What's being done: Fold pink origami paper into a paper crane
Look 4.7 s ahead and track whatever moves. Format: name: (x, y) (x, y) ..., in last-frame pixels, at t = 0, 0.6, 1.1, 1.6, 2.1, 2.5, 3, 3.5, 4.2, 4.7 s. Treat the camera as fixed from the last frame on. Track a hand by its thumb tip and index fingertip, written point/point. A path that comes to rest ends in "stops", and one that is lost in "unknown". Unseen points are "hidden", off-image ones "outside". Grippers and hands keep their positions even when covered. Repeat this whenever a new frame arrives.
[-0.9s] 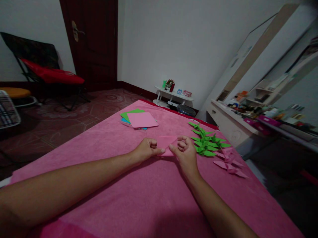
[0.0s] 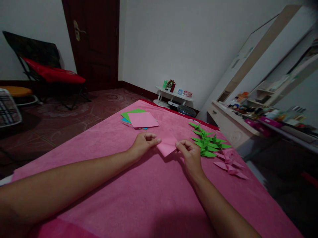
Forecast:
partly folded pink origami paper: (167, 147) (170, 149) (167, 135) (167, 133) (167, 134) (167, 136) (167, 138) (167, 135) (170, 123) (156, 117)
left hand: (163, 141)/(159, 142) (163, 154)/(156, 157) (164, 144)/(161, 150) (168, 144)/(163, 152) (168, 146)/(164, 155) (168, 149)/(164, 158) (169, 151)/(165, 158) (168, 148)/(160, 154) unknown
right hand: (177, 143)/(177, 149) (180, 142)/(181, 149) (181, 140)/(180, 144) (169, 144)/(169, 149) (169, 144)/(168, 152) (167, 147)/(168, 152) (189, 140)/(189, 144) (171, 145)/(171, 152) (173, 129)/(173, 134) (178, 135)/(178, 140)

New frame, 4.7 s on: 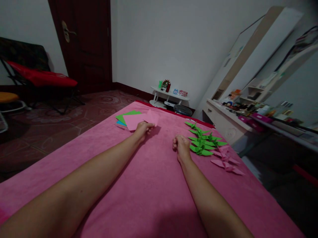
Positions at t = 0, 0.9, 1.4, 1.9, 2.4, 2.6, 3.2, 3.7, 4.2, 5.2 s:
partly folded pink origami paper: (152, 118) (166, 128) (172, 128) (179, 149) (172, 155) (171, 154) (171, 144) (171, 134) (170, 129) (170, 129)
left hand: (158, 126)/(154, 128) (169, 135)/(164, 137) (167, 130)/(165, 136) (169, 128)/(171, 135) (177, 143)/(168, 145) (174, 141)/(169, 142) (169, 133)/(167, 136) (168, 123)/(164, 120) (174, 136)/(170, 139) (162, 129)/(168, 136)
right hand: (175, 135)/(174, 141) (171, 137)/(171, 141) (178, 136)/(177, 140) (183, 137)/(185, 140) (177, 144)/(179, 147) (178, 143)/(179, 146) (183, 142)/(183, 144) (177, 134)/(179, 140) (175, 133)/(174, 140) (172, 135)/(174, 142)

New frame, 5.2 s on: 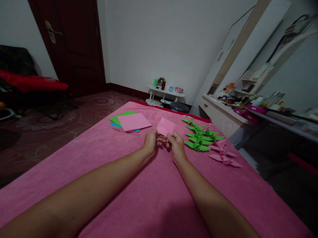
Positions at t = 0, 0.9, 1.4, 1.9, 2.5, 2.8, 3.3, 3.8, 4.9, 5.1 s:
partly folded pink origami paper: (166, 127) (167, 139) (161, 154) (162, 156) (163, 156) (162, 158) (162, 157) (162, 157) stops
left hand: (158, 128)/(164, 134) (164, 130)/(161, 135) (160, 147)/(151, 153) (161, 169)/(163, 160) (162, 165)/(163, 163) (160, 160)/(161, 162) (161, 165)/(160, 163) (158, 163)/(160, 163) (158, 168)/(159, 167) (158, 168)/(158, 167)
right hand: (168, 133)/(170, 140) (172, 132)/(174, 137) (169, 135)/(171, 138) (172, 155)/(165, 150) (172, 162)/(169, 156) (170, 160)/(168, 159) (169, 161)/(167, 161) (170, 160)/(169, 160) (170, 159)/(171, 149) (170, 159)/(170, 151)

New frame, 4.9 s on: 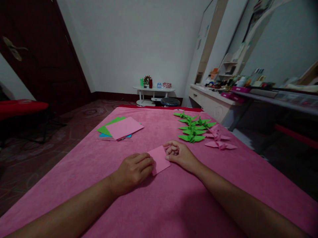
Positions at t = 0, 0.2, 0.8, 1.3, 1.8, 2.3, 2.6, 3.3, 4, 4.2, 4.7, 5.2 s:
partly folded pink origami paper: (158, 159) (158, 160) (160, 162) (160, 162) (159, 161) (159, 162) (159, 162) (159, 162) (158, 161) (158, 161) (162, 143) (157, 135)
left hand: (152, 171)/(154, 169) (153, 171)/(154, 169) (153, 167)/(158, 166) (154, 163)/(152, 167) (153, 164)/(152, 168) (153, 162)/(152, 169) (153, 162)/(150, 168) (153, 163)/(150, 167) (153, 165)/(153, 161) (154, 163)/(151, 160) (160, 139)/(155, 134) (161, 143)/(159, 140)
right hand: (165, 158)/(164, 147) (166, 158)/(164, 149) (174, 167)/(168, 164) (173, 168)/(168, 165) (171, 166)/(168, 166) (172, 164)/(169, 166) (172, 163)/(170, 166) (172, 163)/(171, 166) (170, 165)/(168, 157) (169, 165)/(167, 160) (160, 155)/(162, 160) (159, 146)/(158, 151)

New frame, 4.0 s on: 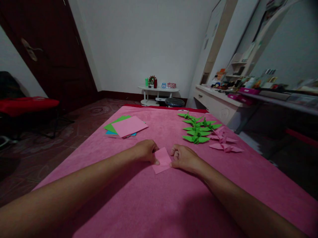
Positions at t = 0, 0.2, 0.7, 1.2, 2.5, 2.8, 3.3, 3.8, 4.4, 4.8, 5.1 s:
partly folded pink origami paper: (162, 160) (162, 160) (166, 142) (162, 134) (166, 145) (167, 149) (166, 144) (166, 142) (167, 141) (166, 145) (164, 147)
left hand: (157, 164)/(157, 160) (158, 162)/(155, 159) (165, 138)/(160, 133) (165, 142)/(164, 140) (167, 150)/(164, 151) (164, 146)/(159, 155) (168, 148)/(164, 144) (158, 142)/(159, 136) (155, 141)/(156, 136) (158, 139)/(158, 136) (161, 148)/(160, 138)
right hand: (174, 164)/(172, 157) (172, 164)/(171, 159) (165, 153)/(166, 159) (164, 145)/(163, 150) (166, 142)/(168, 147) (166, 145)/(169, 149) (169, 141)/(168, 142) (170, 141)/(174, 144) (173, 139)/(174, 143) (172, 141)/(175, 145) (170, 138)/(171, 141)

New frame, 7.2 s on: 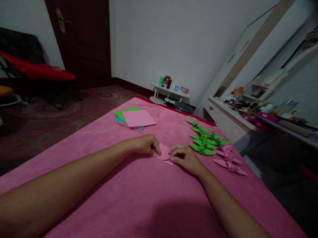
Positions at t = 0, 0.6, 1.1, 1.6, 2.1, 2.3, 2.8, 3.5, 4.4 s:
left hand: (156, 157)/(162, 155) (157, 155)/(159, 156) (161, 155)/(159, 156) (156, 154)/(159, 156) (159, 157)/(159, 157) (159, 157)/(159, 157) (160, 157)/(164, 152) (161, 158)/(164, 154) (161, 160)/(165, 139)
right hand: (171, 158)/(171, 160) (171, 154)/(173, 159) (169, 158)/(169, 158) (170, 155)/(174, 159) (172, 155)/(175, 160) (173, 156)/(174, 160) (172, 155)/(174, 160) (172, 157)/(174, 157) (170, 157)/(174, 152)

